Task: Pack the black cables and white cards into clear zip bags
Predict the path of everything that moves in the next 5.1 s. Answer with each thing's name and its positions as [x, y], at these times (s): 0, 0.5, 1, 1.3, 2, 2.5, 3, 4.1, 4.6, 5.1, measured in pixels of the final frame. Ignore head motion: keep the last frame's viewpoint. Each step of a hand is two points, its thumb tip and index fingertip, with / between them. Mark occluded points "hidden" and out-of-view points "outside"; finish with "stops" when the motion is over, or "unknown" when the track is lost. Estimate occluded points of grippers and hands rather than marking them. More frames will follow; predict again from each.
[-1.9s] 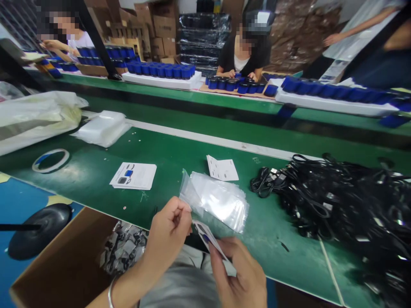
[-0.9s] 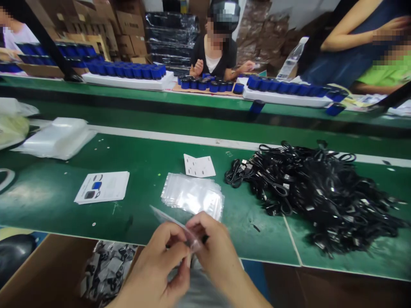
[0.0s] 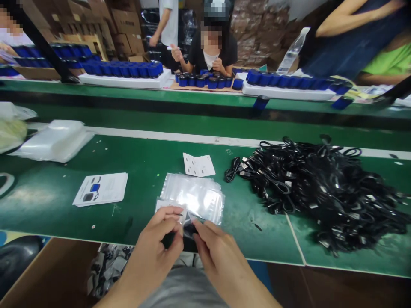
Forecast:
clear zip bag: [172, 214] [178, 213] [180, 216] [177, 217] [175, 226] [173, 234] [178, 241] [173, 249] hidden hidden
folded white instruction card: [171, 210] [176, 210] [179, 212] [175, 214] [173, 226] [171, 235] [176, 246] [173, 254] hidden hidden
coiled black cable: [190, 228] [194, 256] [186, 231] [179, 222] [174, 229] [170, 234] [176, 244] [170, 255] hidden hidden
left hand: [177, 231]/[182, 242] [174, 241]/[179, 253] stops
right hand: [195, 237]/[182, 232] [198, 276]/[180, 236] [187, 255]/[178, 226] [193, 231]/[191, 234] unknown

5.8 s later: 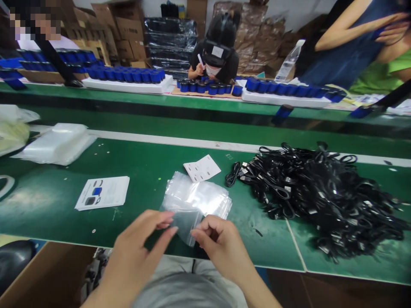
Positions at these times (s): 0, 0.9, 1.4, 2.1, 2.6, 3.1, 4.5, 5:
clear zip bag: [181, 225] [177, 226] [169, 223] [170, 223] [170, 223] [170, 223] [163, 210] [160, 203]
folded white instruction card: [202, 169] [202, 169] [202, 169] [196, 166] [200, 168] [197, 168] [183, 234] [194, 241]
left hand: [174, 225]/[173, 213] [184, 232]/[185, 239] [179, 232]/[172, 248] [174, 229]/[171, 244] [175, 227]/[173, 242] [175, 228]/[172, 243] [168, 211]/[168, 228] [161, 214]/[165, 226]
right hand: [193, 231]/[196, 241] [185, 235]/[189, 247] [195, 228]/[198, 241] [187, 171]/[195, 164] [191, 166]/[202, 174] [190, 184]/[195, 159] [191, 243]/[189, 250] [184, 245]/[181, 257]

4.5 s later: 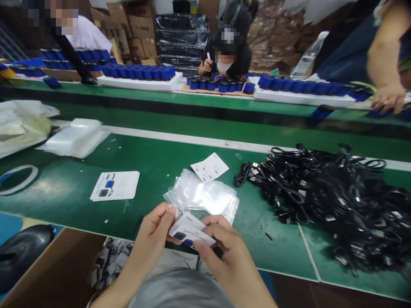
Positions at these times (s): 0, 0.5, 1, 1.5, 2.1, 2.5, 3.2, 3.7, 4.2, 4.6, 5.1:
clear zip bag: [172, 205] [169, 198] [192, 222] [176, 226] [180, 215] [182, 210] [186, 221] [186, 254] [195, 246] [194, 253] [149, 268]
folded white instruction card: [191, 231] [201, 238] [201, 231] [171, 223] [177, 210] [179, 205] [183, 217] [183, 262] [193, 250] [193, 257] [149, 272]
coiled black cable: hidden hidden hidden hidden [251, 174] [194, 220] [189, 227] [181, 257] [191, 248] [191, 256] [143, 272]
left hand: [176, 207]/[176, 223] [170, 209]/[173, 221] [190, 232]/[190, 243] [187, 243]/[193, 251] [188, 225]/[188, 240] [186, 226]/[190, 233] [194, 250]/[198, 260] [191, 231]/[192, 230] [186, 226]/[186, 241] [191, 234]/[192, 245] [154, 245]/[154, 262]
right hand: [199, 241]/[197, 247] [192, 242]/[188, 253] [201, 241]/[197, 249] [193, 228]/[190, 233] [242, 181]/[236, 177] [203, 232]/[195, 222] [204, 225]/[206, 229] [200, 236]/[198, 228] [212, 235]/[216, 253] [207, 237]/[206, 249] [202, 225]/[203, 213]

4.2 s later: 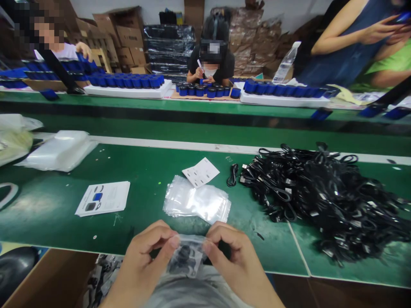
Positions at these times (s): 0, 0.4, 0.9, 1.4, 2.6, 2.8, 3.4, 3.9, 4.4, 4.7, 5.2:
clear zip bag: [186, 255] [186, 262] [140, 284] hidden hidden hidden hidden hidden hidden hidden hidden
folded white instruction card: [185, 259] [185, 267] [140, 288] hidden hidden hidden hidden hidden hidden hidden hidden
coiled black cable: [182, 258] [183, 266] [134, 289] hidden hidden hidden hidden hidden hidden hidden hidden
clear zip bag: hidden hidden hidden [200, 212] [187, 232] [177, 229] [166, 228] [157, 231] [158, 213] [161, 218] [169, 206]
folded white instruction card: [200, 173] [200, 173] [200, 173] [200, 173] [200, 173] [200, 173] [200, 173] [200, 173] [181, 226] [181, 243] [185, 242]
left hand: [177, 234]/[177, 250] [183, 243]/[184, 253] [145, 258]/[146, 276] [127, 269]/[140, 239] [183, 244]/[190, 246] [180, 246]/[185, 254] [179, 238]/[171, 258] [161, 236]/[157, 251] [166, 223]/[168, 232] [167, 224]/[165, 242] [168, 226]/[174, 235]
right hand: [203, 241]/[207, 260] [198, 244]/[198, 257] [194, 232]/[195, 219] [204, 227]/[194, 226] [183, 248]/[194, 257] [182, 250]/[190, 260] [182, 239]/[189, 256] [188, 213]/[191, 216] [187, 225]/[193, 230] [184, 248]/[196, 249] [199, 252]/[187, 251]

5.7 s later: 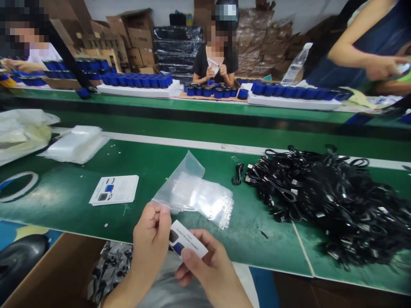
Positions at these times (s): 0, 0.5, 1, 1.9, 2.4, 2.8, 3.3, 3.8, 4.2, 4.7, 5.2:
clear zip bag: [179, 182] [185, 191] [193, 206] [172, 229] [180, 224] [181, 218] [185, 222] [181, 232] [181, 254] [191, 248] [189, 249]
folded white instruction card: [187, 242] [203, 255] [206, 243] [169, 227] [176, 219] [179, 214] [181, 220] [176, 230] [178, 263] [190, 252] [189, 253]
coiled black cable: [238, 174] [238, 174] [238, 174] [238, 174] [231, 169] [194, 232] [193, 229] [185, 236] [180, 257] [189, 250] [188, 253]
left hand: [165, 209]/[168, 219] [174, 212]/[173, 227] [186, 224]/[186, 242] [182, 252]/[185, 267] [184, 230]/[184, 245] [183, 232]/[186, 244] [183, 243]/[187, 254] [190, 252]/[191, 259] [189, 236]/[188, 239] [182, 230]/[186, 237] [183, 227]/[184, 236]
right hand: [183, 245]/[182, 238] [204, 255]/[198, 253] [208, 247]/[201, 244] [191, 238]/[190, 243] [232, 174]/[229, 175] [205, 237]/[197, 238] [197, 246]/[193, 244] [197, 243]/[195, 251] [199, 241]/[194, 235] [208, 234]/[205, 246] [203, 232]/[200, 242]

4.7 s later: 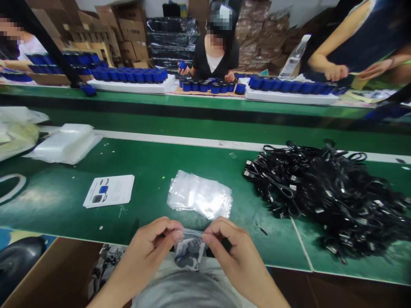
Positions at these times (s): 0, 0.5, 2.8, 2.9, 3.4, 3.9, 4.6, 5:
left hand: [180, 231]/[185, 237] [181, 228]/[182, 237] [91, 229]/[122, 186] [96, 218]/[115, 179] [97, 211]/[110, 184] [98, 209]/[113, 183] [98, 207]/[114, 185] [97, 203]/[113, 185]
right hand: [207, 234]/[204, 246] [202, 233]/[199, 243] [164, 276]/[166, 250] [156, 217]/[153, 208] [113, 209]/[109, 192] [116, 208]/[112, 192] [115, 202]/[114, 196] [113, 198]/[102, 185]

